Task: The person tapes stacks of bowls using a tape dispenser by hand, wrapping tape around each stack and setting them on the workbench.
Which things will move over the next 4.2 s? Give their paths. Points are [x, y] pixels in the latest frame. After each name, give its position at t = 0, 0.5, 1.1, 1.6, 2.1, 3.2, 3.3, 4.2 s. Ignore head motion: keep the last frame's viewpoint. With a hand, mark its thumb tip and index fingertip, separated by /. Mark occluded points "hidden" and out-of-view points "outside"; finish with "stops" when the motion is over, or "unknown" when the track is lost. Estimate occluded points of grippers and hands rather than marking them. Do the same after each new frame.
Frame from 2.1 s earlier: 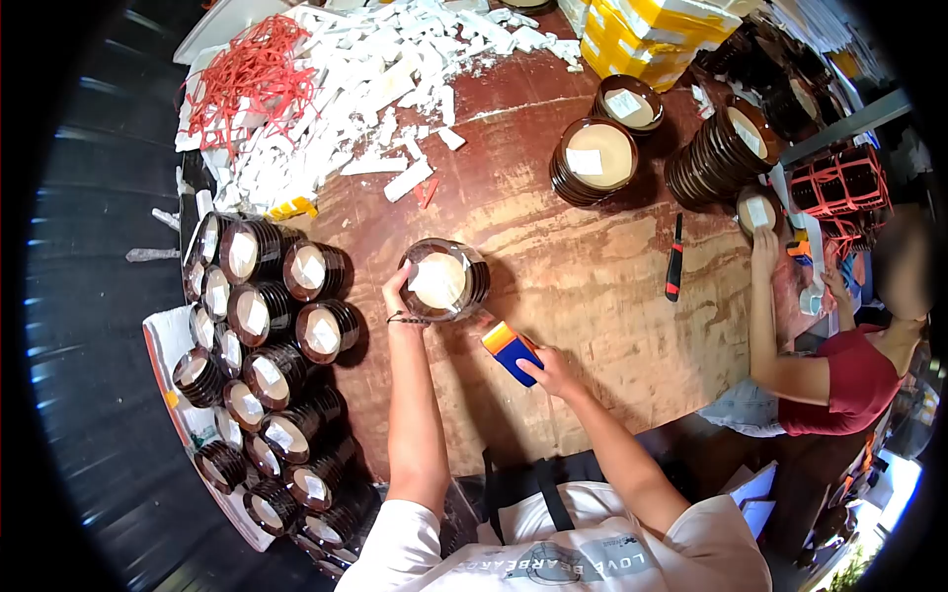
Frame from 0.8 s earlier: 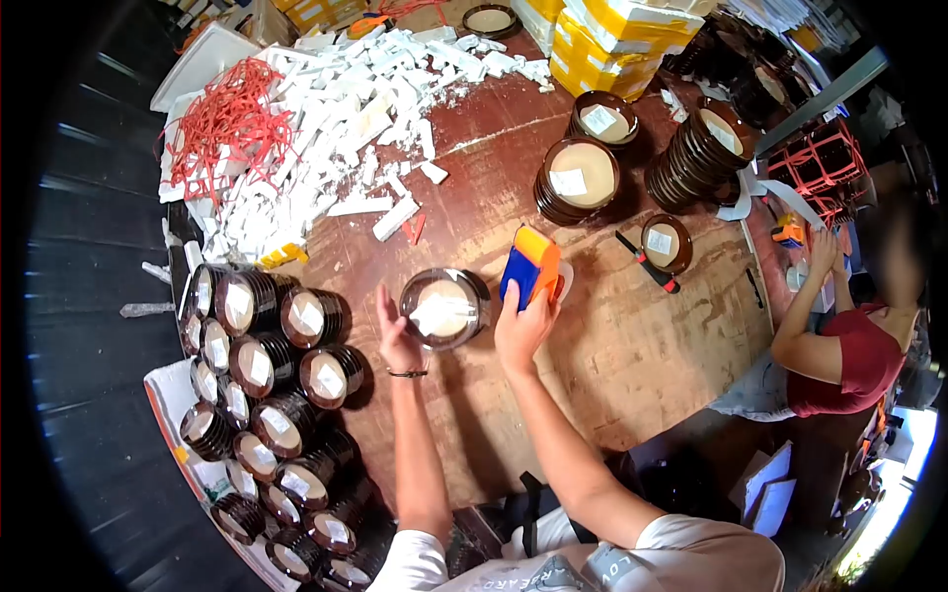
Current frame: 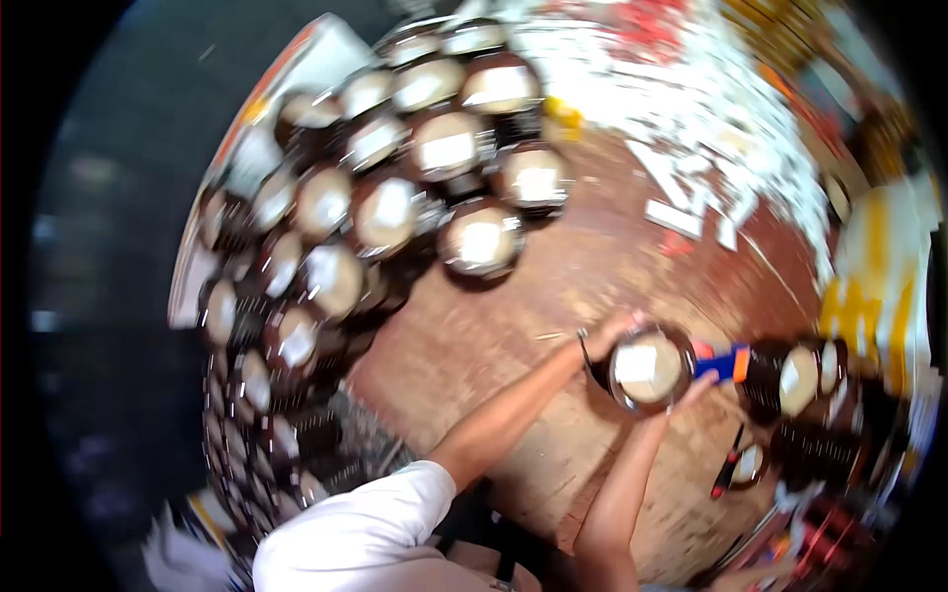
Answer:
blue and orange tape dispenser: [723, 364] [518, 373] [478, 381] [608, 478] [578, 530] [765, 421] [763, 411] [616, 488]
stack of brown bowls: [647, 367] [388, 427] [353, 404] [359, 396] [356, 391] hidden hidden [352, 397]
stack of brown bowls: [782, 379] [782, 379] [782, 379] [782, 379] [782, 379] [757, 360] [758, 358] [553, 478]
left hand: [636, 316]/[651, 318] [398, 397]/[428, 388] [377, 417]/[386, 396] [408, 383]/[401, 369] [387, 385]/[394, 363] [748, 303]/[748, 316] [752, 302]/[753, 314] [550, 431]/[566, 435]
right hand: [715, 366]/[694, 341] [529, 380]/[507, 372] [480, 386]/[482, 370] [614, 478]/[602, 464] [582, 534]/[572, 528] [771, 415]/[759, 410] [767, 409]/[757, 404] [612, 495]/[606, 484]

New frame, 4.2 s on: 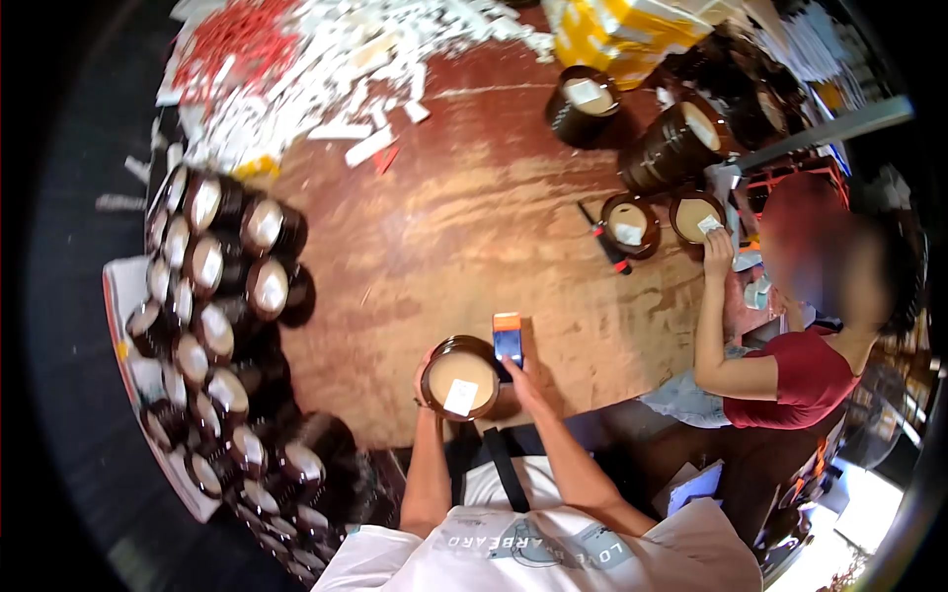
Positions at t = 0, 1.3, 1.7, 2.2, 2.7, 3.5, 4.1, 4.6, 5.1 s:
blue and orange tape dispenser: [508, 342] [465, 536] [529, 509] [412, 536] [443, 528] [507, 497] [629, 365] [517, 376] [516, 418]
left hand: [431, 350]/[446, 342] [410, 526]/[404, 520] [317, 387]/[324, 387] [422, 379]/[419, 376] [420, 373]/[417, 371] [450, 401]/[418, 392] [441, 395]/[423, 384] [421, 385]/[415, 376] [445, 402]/[425, 387]
right hand: [505, 349]/[502, 346] [481, 566]/[470, 526] [534, 530]/[551, 505] [400, 559]/[445, 540] [433, 553]/[484, 538] [509, 513]/[537, 483] [637, 369]/[640, 362] [519, 379]/[533, 374] [513, 439]/[525, 424]

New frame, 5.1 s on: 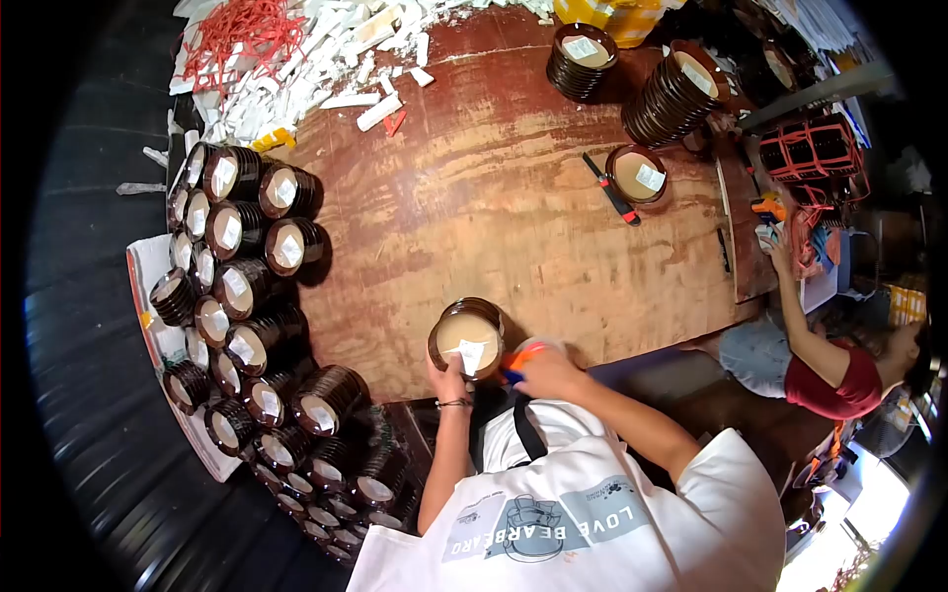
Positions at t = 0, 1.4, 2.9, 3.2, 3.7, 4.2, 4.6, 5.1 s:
blue and orange tape dispenser: [521, 364] [436, 267] [452, 461] [508, 430] [422, 456] [415, 454] [434, 440] [532, 376]
left hand: [453, 348]/[434, 335] [456, 345]/[466, 329] [382, 447]/[390, 448] [345, 371]/[351, 375] [422, 341]/[421, 343] [447, 337]/[446, 335] [435, 342]/[436, 332] [465, 375]/[441, 348]
right hand: [518, 385]/[531, 371] [449, 266]/[440, 276] [466, 491]/[470, 461] [514, 448]/[522, 421] [406, 476]/[445, 459] [394, 474]/[438, 464] [417, 460]/[463, 441] [532, 381]/[570, 371]

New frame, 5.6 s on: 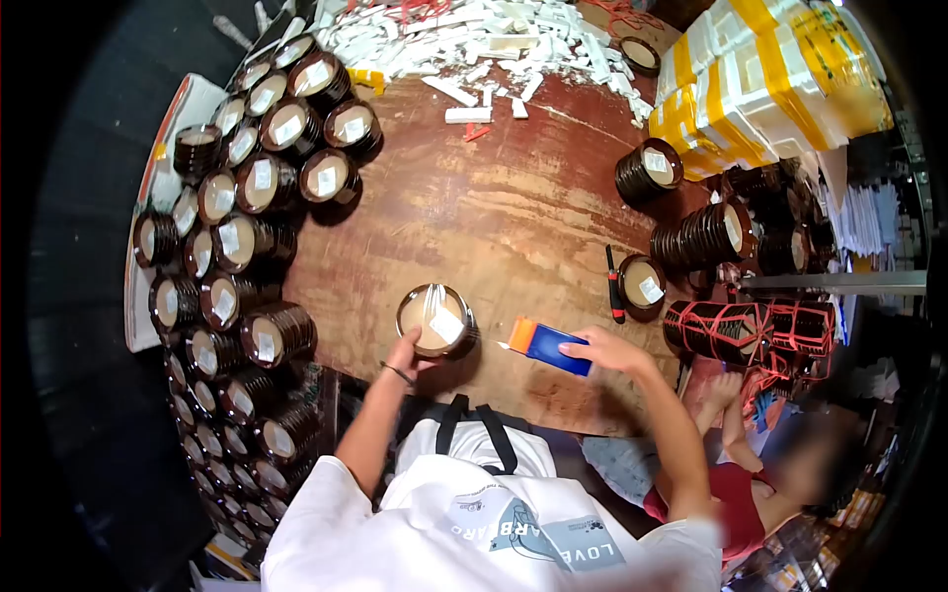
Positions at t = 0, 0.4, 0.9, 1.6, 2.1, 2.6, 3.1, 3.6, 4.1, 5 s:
blue and orange tape dispenser: [550, 346] [497, 320] [470, 348] [487, 332] [474, 321] [488, 356] [464, 376] [491, 273] [446, 205] [462, 301]
stack of brown bowls: [437, 321] [432, 285] [436, 278] [468, 264] [472, 269] [484, 292] [486, 293] [471, 255] [465, 213] [455, 217]
left hand: [418, 322]/[429, 325] [408, 263]/[416, 280] [404, 257]/[421, 280] [462, 297]/[501, 278] [496, 268]/[484, 226] [496, 298]/[491, 245] [499, 275]/[474, 242] [467, 213]/[481, 232] [437, 190]/[443, 182] [436, 191]/[444, 185]
right hand: [561, 344]/[564, 355] [513, 306]/[495, 314] [490, 345]/[475, 354] [506, 336]/[496, 330] [496, 330]/[480, 326] [510, 360]/[496, 355] [479, 384]/[461, 379] [500, 273]/[489, 297] [458, 190]/[463, 210] [468, 302]/[468, 322]

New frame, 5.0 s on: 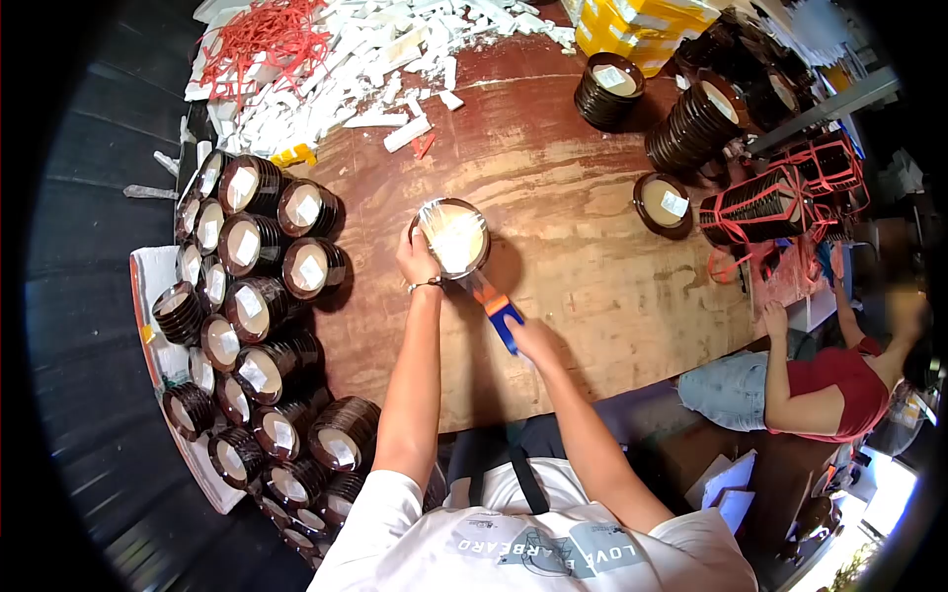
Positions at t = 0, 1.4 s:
blue and orange tape dispenser: [501, 315] [463, 174]
stack of brown bowls: [449, 238] [412, 250]
left hand: [416, 225]/[420, 214] [378, 267]/[380, 260]
right hand: [507, 313]/[518, 331] [460, 184]/[464, 182]

